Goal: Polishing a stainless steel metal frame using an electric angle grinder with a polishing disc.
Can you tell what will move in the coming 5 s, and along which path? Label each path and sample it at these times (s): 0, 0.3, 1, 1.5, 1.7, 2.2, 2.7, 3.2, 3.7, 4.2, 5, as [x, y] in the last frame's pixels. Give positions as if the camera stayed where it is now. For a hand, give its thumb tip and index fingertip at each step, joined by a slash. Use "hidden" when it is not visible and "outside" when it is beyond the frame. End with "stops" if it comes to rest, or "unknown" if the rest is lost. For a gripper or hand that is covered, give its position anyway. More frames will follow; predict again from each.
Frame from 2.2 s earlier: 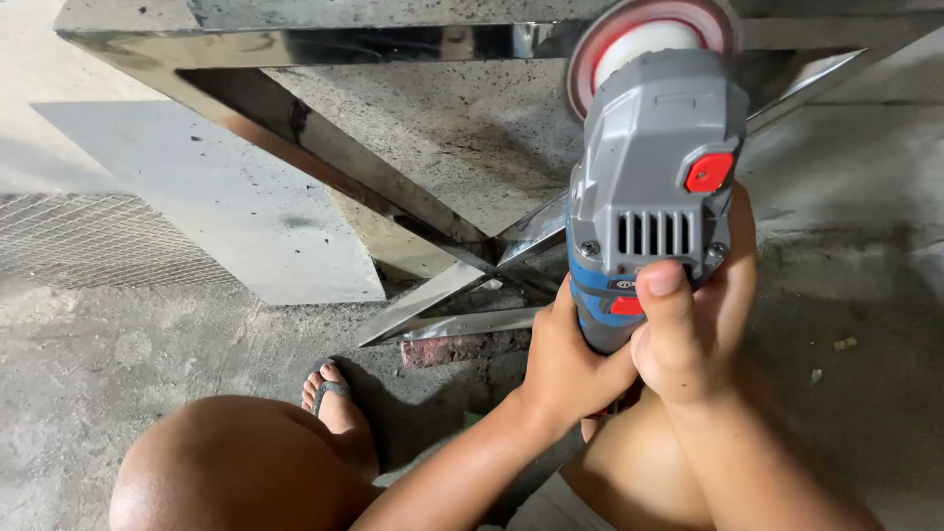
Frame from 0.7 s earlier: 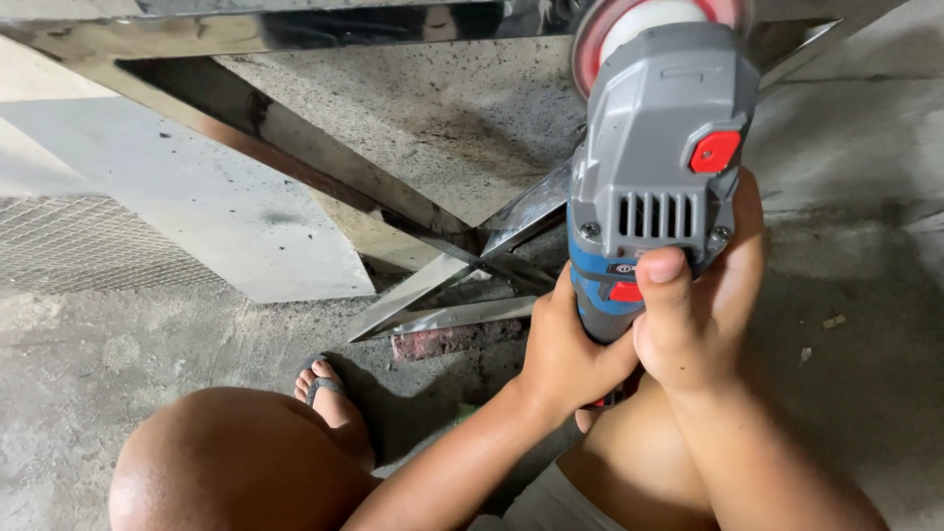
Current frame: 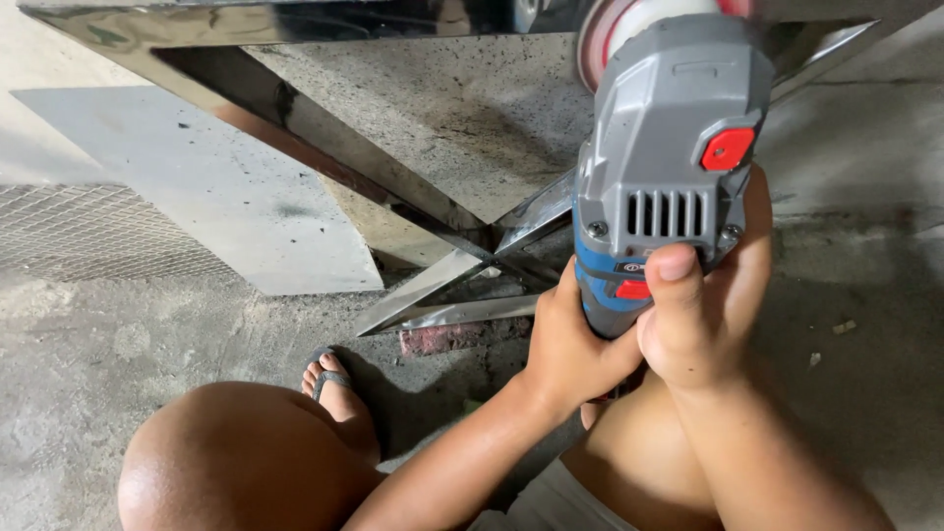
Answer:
gray and blue angle grinder with polishing disc: [665, 178] [697, 180] [676, 181] [668, 181] [692, 178] [699, 178] [641, 182] [701, 177] [737, 175] [666, 178] [692, 169]
left hand: [657, 317]/[616, 276] [672, 321]/[632, 269] [663, 319]/[625, 278] [659, 315]/[622, 275] [671, 317]/[633, 276] [673, 321]/[637, 275] [648, 316]/[611, 276] [675, 318]/[639, 269] [679, 324]/[646, 264] [655, 314]/[617, 276] [654, 312]/[619, 258]
right hand: [671, 259]/[689, 156] [703, 258]/[721, 154] [684, 256]/[700, 166] [673, 257]/[689, 163] [700, 255]/[719, 153] [707, 252]/[733, 154] [651, 262]/[660, 174] [711, 250]/[727, 152] [739, 243]/[758, 146] [671, 259]/[695, 148] [695, 244]/[734, 133]

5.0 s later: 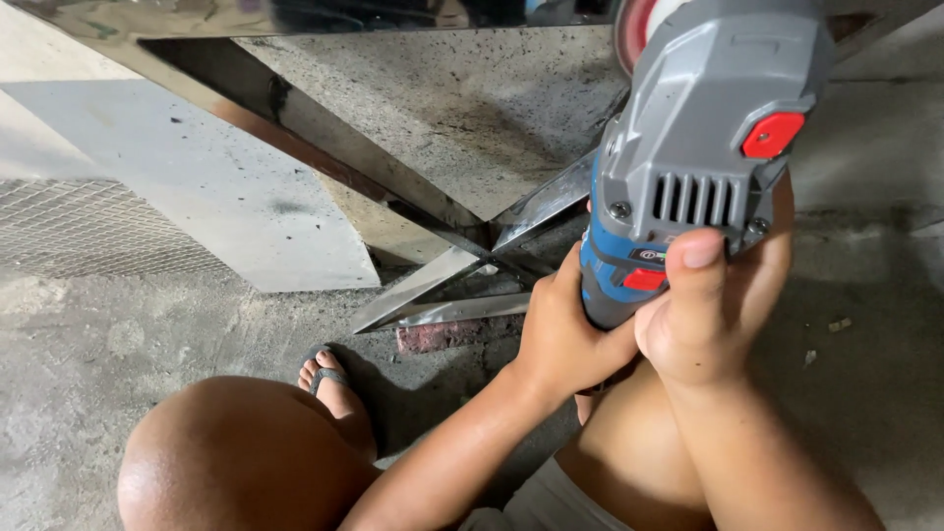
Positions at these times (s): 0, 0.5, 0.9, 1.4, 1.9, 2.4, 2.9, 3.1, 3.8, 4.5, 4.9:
gray and blue angle grinder with polishing disc: [693, 165] [651, 168] [733, 164] [720, 167] [708, 165] [753, 163] [695, 167] [673, 168] [637, 172] [664, 177] [625, 170]
left hand: [653, 310]/[618, 256] [644, 303]/[604, 262] [673, 312]/[637, 266] [672, 313]/[639, 258] [658, 311]/[628, 249] [676, 317]/[643, 265] [655, 311]/[622, 263] [643, 307]/[613, 264] [630, 304]/[597, 261] [654, 318]/[617, 273] [634, 310]/[597, 273]
right hand: [697, 241]/[737, 128] [658, 253]/[674, 137] [743, 236]/[742, 152] [730, 245]/[763, 133] [716, 240]/[740, 122] [763, 236]/[763, 158] [700, 248]/[739, 128] [674, 253]/[717, 131] [631, 257]/[667, 141] [660, 281]/[713, 147] [617, 269]/[659, 147]

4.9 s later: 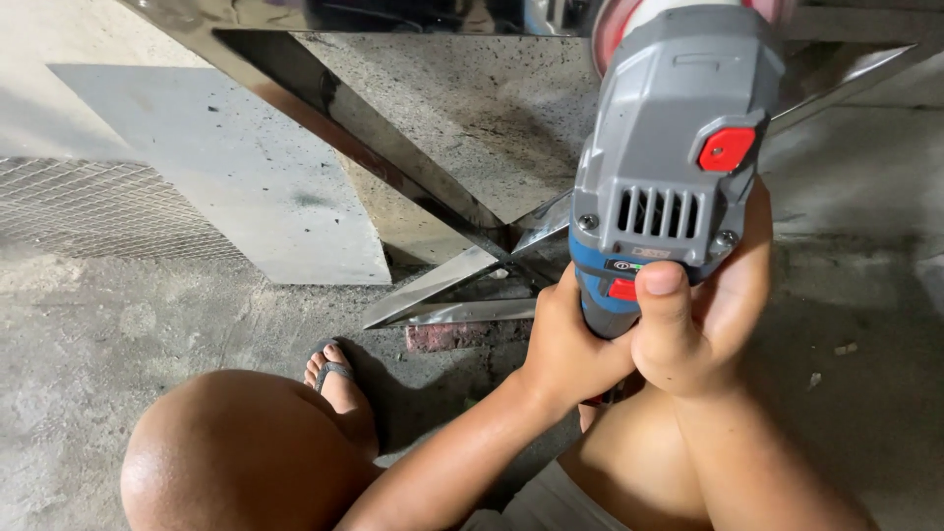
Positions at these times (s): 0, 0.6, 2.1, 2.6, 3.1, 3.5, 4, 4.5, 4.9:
gray and blue angle grinder with polishing disc: [662, 178] [673, 178] [685, 179] [670, 180] [664, 185] [694, 183] [679, 185] [643, 189] [682, 188]
right hand: [659, 271]/[701, 157] [674, 267]/[712, 156] [693, 272]/[744, 148] [683, 271]/[728, 152] [684, 276]/[721, 150] [711, 279]/[750, 158] [688, 280]/[730, 160] [657, 282]/[689, 158] [692, 279]/[734, 162]

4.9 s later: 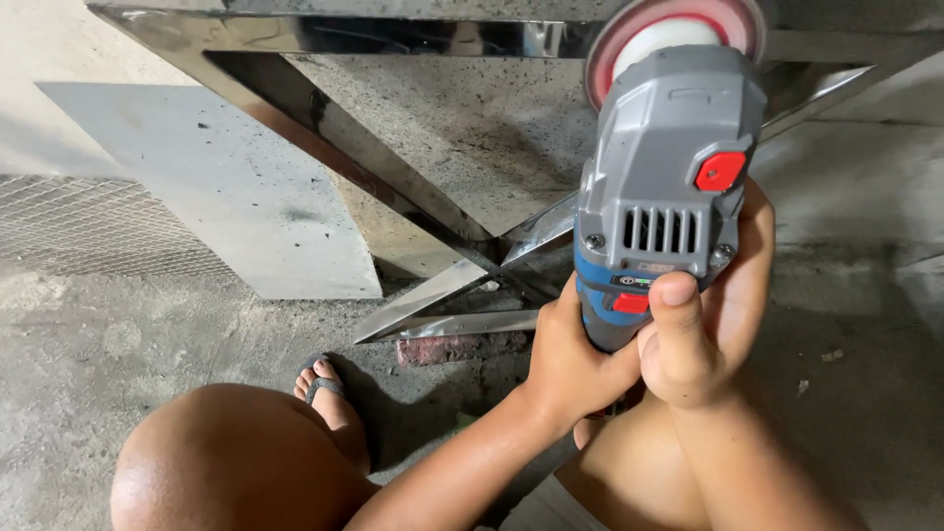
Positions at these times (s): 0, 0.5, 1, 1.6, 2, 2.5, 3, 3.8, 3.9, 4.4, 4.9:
gray and blue angle grinder with polishing disc: [662, 196] [657, 194] [723, 198] [799, 208] [781, 215] [716, 194] [688, 195] [694, 195] [704, 196] [652, 196] [662, 196]
left hand: [658, 330]/[620, 291] [651, 329]/[615, 294] [647, 335]/[606, 285] [683, 371]/[640, 302] [658, 364]/[628, 294] [629, 353]/[618, 266] [604, 342]/[599, 273] [606, 335]/[593, 276] [613, 337]/[598, 276] [588, 332]/[587, 265] [590, 338]/[580, 282]
right hand: [672, 284]/[709, 170] [664, 285]/[704, 170] [742, 292]/[783, 191] [888, 326]/[748, 204] [651, 302]/[785, 201] [604, 262]/[733, 206] [576, 264]/[728, 192] [573, 260]/[698, 200] [582, 260]/[724, 193] [546, 277]/[705, 193] [546, 270]/[701, 189]

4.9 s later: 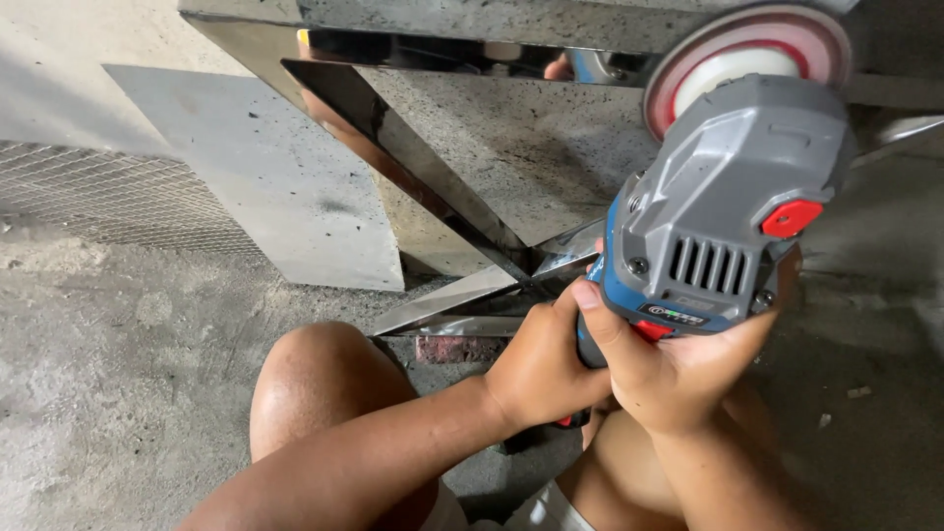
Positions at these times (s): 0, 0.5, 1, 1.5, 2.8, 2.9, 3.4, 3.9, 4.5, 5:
gray and blue angle grinder with polishing disc: [711, 227] [736, 232] [689, 227] [732, 234] [709, 237] [720, 238] [703, 237] [668, 235] [719, 238] [681, 231]
left hand: [620, 360]/[614, 302] [637, 363]/[630, 302] [617, 360]/[613, 288] [640, 367]/[629, 309] [634, 368]/[626, 317] [639, 370]/[625, 321] [629, 367]/[634, 324] [614, 362]/[622, 319] [641, 371]/[629, 318] [613, 362]/[624, 324]
right hand: [586, 291]/[758, 229] [613, 294]/[788, 236] [573, 298]/[728, 220] [612, 301]/[783, 239] [598, 307]/[765, 234] [605, 306]/[771, 237] [595, 305]/[758, 232] [567, 309]/[718, 223] [604, 307]/[767, 237] [577, 305]/[732, 224]

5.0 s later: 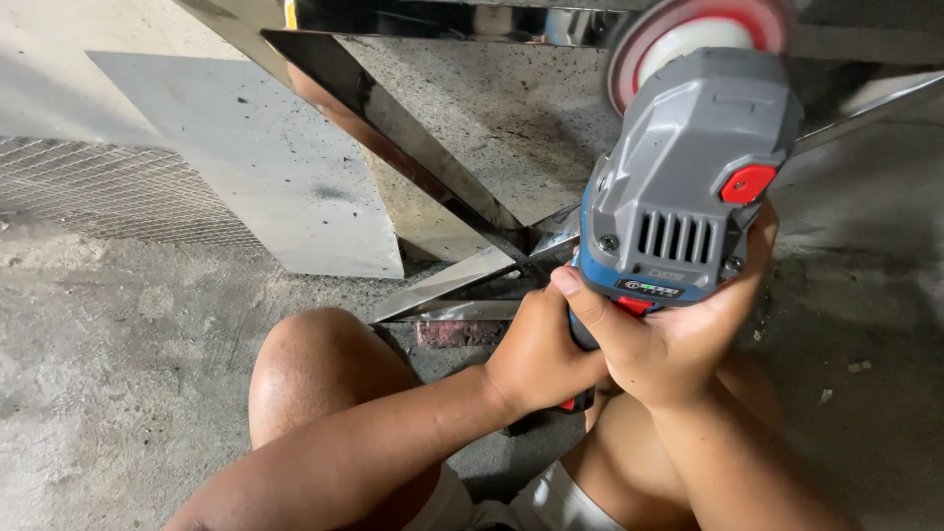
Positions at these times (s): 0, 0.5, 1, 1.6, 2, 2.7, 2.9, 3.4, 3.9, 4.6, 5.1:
gray and blue angle grinder with polishing disc: [677, 199] [683, 198] [704, 199] [664, 193] [704, 199] [666, 194] [679, 195] [699, 199] [681, 190] stops
right hand: [573, 275]/[728, 186] [575, 276]/[732, 188] [590, 273]/[755, 193] [565, 274]/[715, 175] [590, 275]/[759, 188] [564, 275]/[712, 179] [573, 278]/[725, 187] [589, 275]/[755, 191] [572, 267]/[733, 182] stops

